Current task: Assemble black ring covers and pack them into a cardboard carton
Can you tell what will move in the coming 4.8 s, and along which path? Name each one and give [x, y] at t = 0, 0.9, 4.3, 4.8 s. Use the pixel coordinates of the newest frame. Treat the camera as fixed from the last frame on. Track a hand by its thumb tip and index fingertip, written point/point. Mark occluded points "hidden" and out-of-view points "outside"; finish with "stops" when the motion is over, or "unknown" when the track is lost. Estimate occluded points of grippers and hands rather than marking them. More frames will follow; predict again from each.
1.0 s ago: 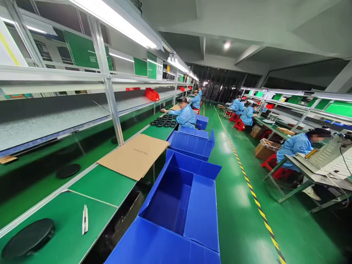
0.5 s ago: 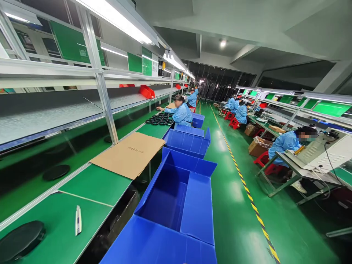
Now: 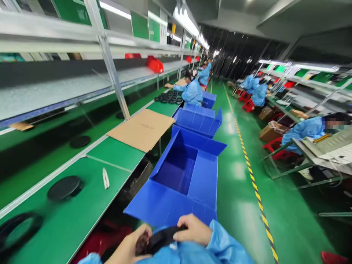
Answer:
white utility knife: [106, 178] [106, 178] [90, 181] [113, 143]
left hand: outside/[149, 247] [159, 246]/[158, 236] unknown
right hand: [172, 249]/[175, 241] [174, 237]/[177, 240] [97, 182]/[106, 181] [120, 154]/[122, 150]

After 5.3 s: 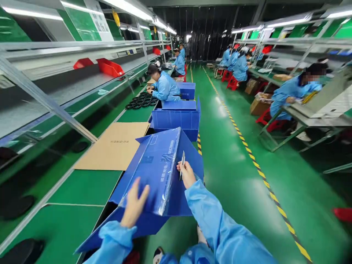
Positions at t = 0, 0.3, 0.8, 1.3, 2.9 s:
blue corrugated plastic box: hidden [173, 169] [178, 167] [182, 164] hidden
white utility knife: [182, 165] [187, 158] [183, 157] [187, 162] [194, 167]
right hand: [181, 162]/[179, 164] [190, 160]/[186, 156] [189, 159]/[181, 155] [191, 163]/[184, 159] [197, 167]/[192, 167]

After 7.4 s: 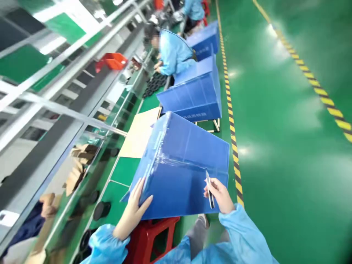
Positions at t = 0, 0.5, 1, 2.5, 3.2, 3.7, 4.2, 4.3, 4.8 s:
blue corrugated plastic box: [179, 167] [129, 177] [124, 183] [129, 177] [132, 180] [123, 179] [144, 175] [145, 174] [147, 179]
white utility knife: [210, 190] [189, 166] [184, 181] [186, 127] [180, 89] [164, 168] [135, 174] [131, 175] [131, 175]
left hand: [149, 197]/[143, 179] [146, 218]/[133, 197] [148, 220]/[133, 198] [144, 214]/[132, 195] [147, 213]/[135, 196] [118, 192]/[127, 183] unknown
right hand: [209, 185]/[207, 183] [138, 188]/[140, 189] [127, 208]/[136, 207] [153, 147]/[159, 150] [158, 99]/[163, 102] [111, 187]/[122, 178] [163, 178]/[176, 164] [167, 178]/[177, 166] [178, 165]/[179, 167]

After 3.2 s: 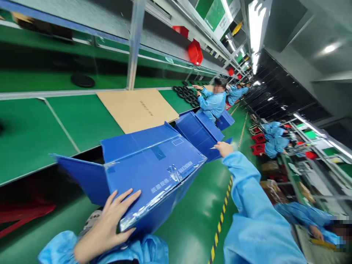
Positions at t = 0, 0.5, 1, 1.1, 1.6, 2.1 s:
blue corrugated plastic box: [149, 176] [159, 176] [144, 171] [144, 170] [166, 191] [176, 211]
white utility knife: [218, 147] [139, 166] [91, 131] [85, 126] stops
left hand: [133, 224]/[139, 195] [127, 175]/[131, 168] unknown
right hand: [218, 149]/[215, 151] [139, 171]/[142, 165] [176, 202]/[182, 195] [174, 203]/[178, 195] [182, 196]/[178, 197] [184, 206]/[181, 207]

